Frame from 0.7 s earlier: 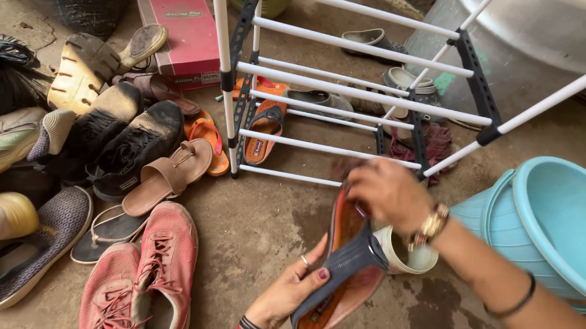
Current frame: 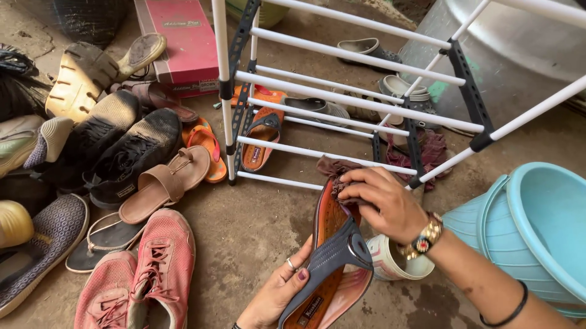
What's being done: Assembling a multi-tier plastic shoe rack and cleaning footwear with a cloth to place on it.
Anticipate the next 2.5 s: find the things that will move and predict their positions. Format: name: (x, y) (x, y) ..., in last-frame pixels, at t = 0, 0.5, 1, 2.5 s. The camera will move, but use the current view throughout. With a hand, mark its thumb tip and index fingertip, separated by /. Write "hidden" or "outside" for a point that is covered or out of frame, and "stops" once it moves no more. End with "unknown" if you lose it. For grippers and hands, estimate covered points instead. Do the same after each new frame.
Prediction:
orange sandal with dark grey strap: (331, 260) (320, 247) (321, 245) (310, 195)
small brownish-maroon cleaning cloth: (339, 174) (365, 220) (360, 178) (336, 226)
left hand: (308, 268)/(315, 239) (290, 265)/(305, 231) (296, 266)/(311, 237) (259, 248)/(254, 238)
right hand: (366, 203)/(347, 194) (363, 236)/(359, 208) (369, 215)/(357, 191) (327, 196)/(330, 204)

